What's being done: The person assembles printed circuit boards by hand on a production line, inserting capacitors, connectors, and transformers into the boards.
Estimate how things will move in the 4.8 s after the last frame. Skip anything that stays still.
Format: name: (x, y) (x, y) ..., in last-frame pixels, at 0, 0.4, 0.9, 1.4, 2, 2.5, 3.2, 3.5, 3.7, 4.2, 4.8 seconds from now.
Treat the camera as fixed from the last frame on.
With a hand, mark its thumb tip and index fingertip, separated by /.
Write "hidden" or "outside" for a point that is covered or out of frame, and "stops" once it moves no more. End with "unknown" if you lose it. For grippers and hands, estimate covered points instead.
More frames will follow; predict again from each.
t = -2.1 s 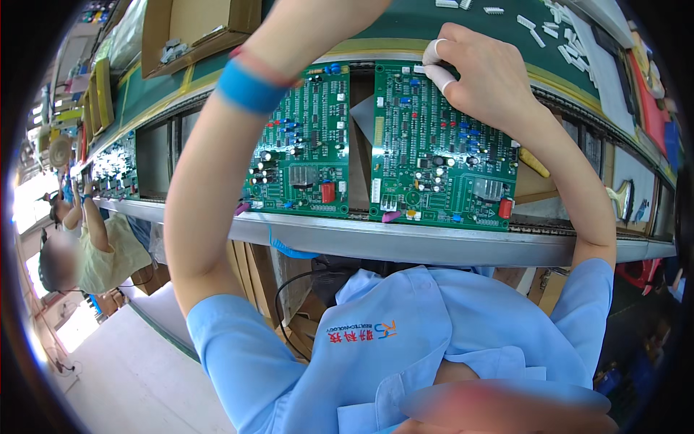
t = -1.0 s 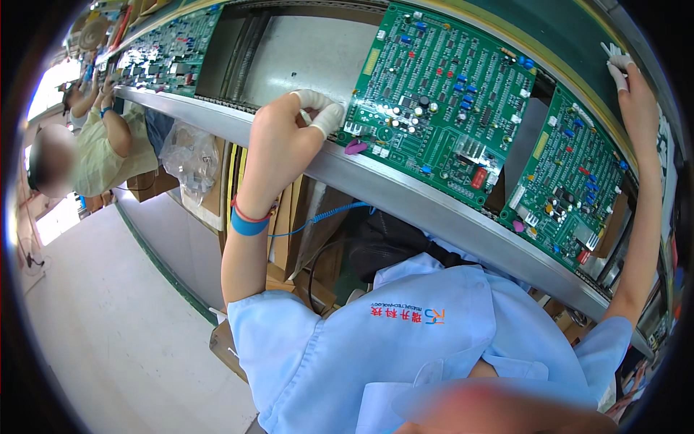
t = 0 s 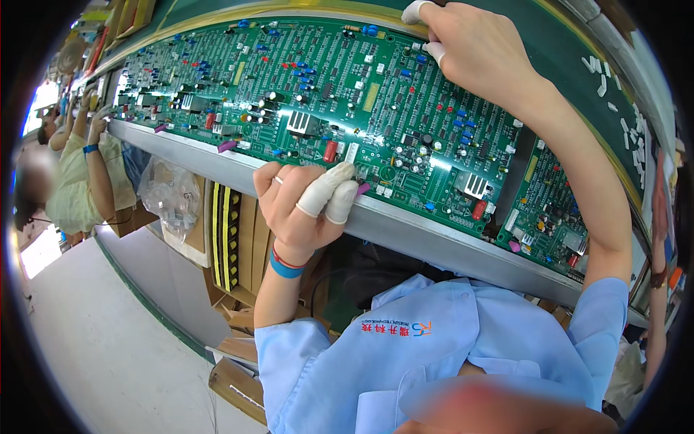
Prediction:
long white pin connector: (425, 47) (433, 50) (443, 53) stops
white sheet of paper: hidden (635, 167) (635, 167) (628, 166) (632, 144) (592, 74) (677, 182) (672, 216) (663, 246) (670, 269) hidden
bunch of white connectors: hidden (637, 158) (637, 158) (632, 154) (631, 132) (594, 61) (630, 88) (587, 54) (570, 45) (520, 27) (526, 30)
left hand: (350, 177)/(346, 164) (310, 172)/(314, 160) (311, 149)/(313, 132) (480, 203)/(486, 183) (450, 189)/(462, 174) (424, 189)/(434, 173) (559, 107)/(592, 79) (564, 32)/(582, 34) (549, 28)/(561, 32) (515, 5)/outside outside
right hand: (440, 42)/(430, 29) (470, 63)/(473, 55) (646, 179)/(656, 180) (630, 149)/(632, 142) (634, 143)/(628, 137) (598, 56)/(587, 43) unknown

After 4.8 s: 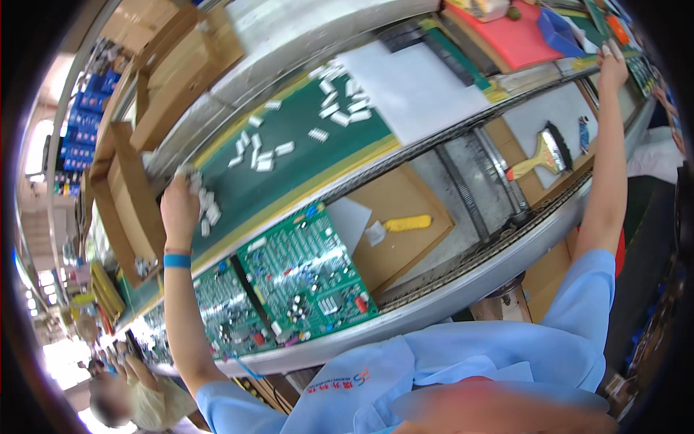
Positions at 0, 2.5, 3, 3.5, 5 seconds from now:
wide white connector: hidden (274, 323) (313, 327) (315, 326) (319, 332)
left hand: (192, 183)/(190, 172) (276, 326)/(271, 314) (309, 330)/(309, 320) (307, 325)/(310, 317) (314, 360)/(304, 356)

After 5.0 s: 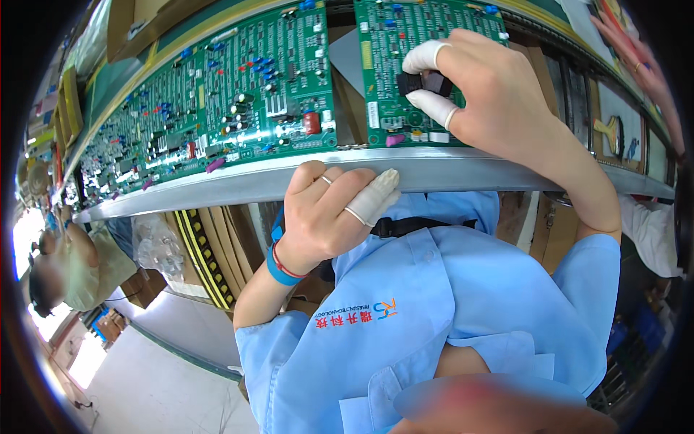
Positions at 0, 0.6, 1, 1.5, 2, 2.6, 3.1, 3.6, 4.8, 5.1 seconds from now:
small black transformer: (410, 84) (408, 100) (411, 98) (408, 95) stops
left hand: (386, 192)/(392, 173) (379, 194)/(381, 178) (378, 193)/(383, 178) (379, 193)/(386, 178) (379, 193)/(381, 174) (375, 199)/(383, 181) (372, 203)/(382, 181) (372, 201)/(384, 184) (368, 199)/(382, 179) (337, 190)/(348, 168)
right hand: (422, 92)/(417, 70) (423, 114)/(421, 93) (425, 110)/(420, 88) (425, 109)/(421, 87) outside outside outside outside outside (445, 7)/outside

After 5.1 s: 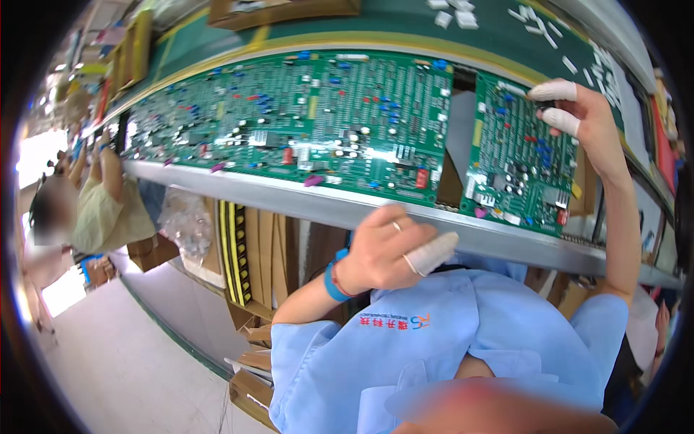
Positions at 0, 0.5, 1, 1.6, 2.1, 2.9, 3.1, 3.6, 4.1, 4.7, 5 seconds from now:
small black transformer: (544, 105) (565, 68) hidden hidden hidden (555, 65) stops
small silver heat sink: hidden (254, 9) (313, 15) (457, 71) (483, 176) (474, 179) (465, 174) (426, 167) (426, 173) (475, 181) hidden
left hand: (425, 239)/(446, 226) outside (237, 16)/(239, 11) (442, 66)/(456, 45) (466, 177)/(497, 154) (453, 183)/(495, 167) (447, 177)/(482, 155) (408, 184)/(443, 150) (409, 189)/(442, 152) (454, 186)/(491, 163) (463, 182)/(507, 165)
right hand: (545, 114)/(533, 94) (561, 77)/(558, 58) (555, 69)/(553, 56) (578, 94)/(580, 65) (598, 165)/(605, 131) (598, 191)/(600, 179) (600, 195)/(602, 187) (587, 210)/(590, 206) (584, 222)/(586, 221) (588, 204)/(585, 194) (595, 215)/(593, 202)

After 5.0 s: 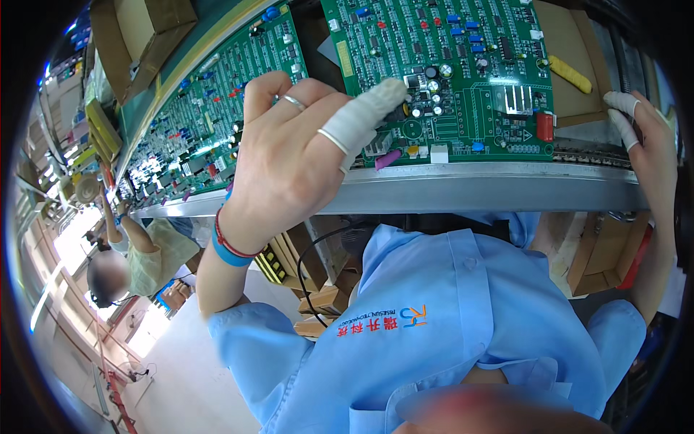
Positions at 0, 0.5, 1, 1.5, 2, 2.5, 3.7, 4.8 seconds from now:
handful of silver heat sinks: hidden hidden hidden hidden hidden (623, 187) (611, 210) hidden
left hand: (350, 131)/(391, 84) (353, 130)/(388, 93) (355, 125)/(388, 65) (293, 147)/(279, 112) (275, 174)/(242, 157) (283, 169)/(254, 152) (492, 114)/(521, 90) (209, 170)/(178, 157)
right hand: (620, 118)/(613, 97) (609, 142)/(600, 116) (609, 132)/(607, 113) unknown

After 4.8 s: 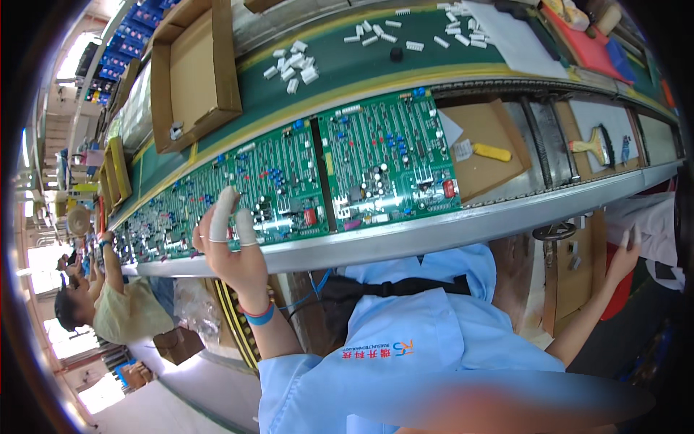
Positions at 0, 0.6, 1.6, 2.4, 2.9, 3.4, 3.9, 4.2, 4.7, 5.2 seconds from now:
black cylindrical capacitor: hidden hidden hidden outside outside (454, 121) (394, 193) (380, 197) (379, 200) hidden
left hand: (246, 210)/(231, 191) (293, 231)/(291, 214) (298, 237)/(299, 222) (289, 234)/(290, 223) (284, 226)/(283, 214) (280, 223)/(277, 212) (280, 233)/(276, 218) (284, 234)/(282, 222) (289, 241)/(281, 221) (291, 238)/(290, 228)
right hand: (625, 231)/(633, 222) outside outside outside outside (456, 98)/(441, 108) (411, 200)/(390, 182) (397, 204)/(375, 186) (393, 208)/(380, 192) (412, 178)/(397, 150)

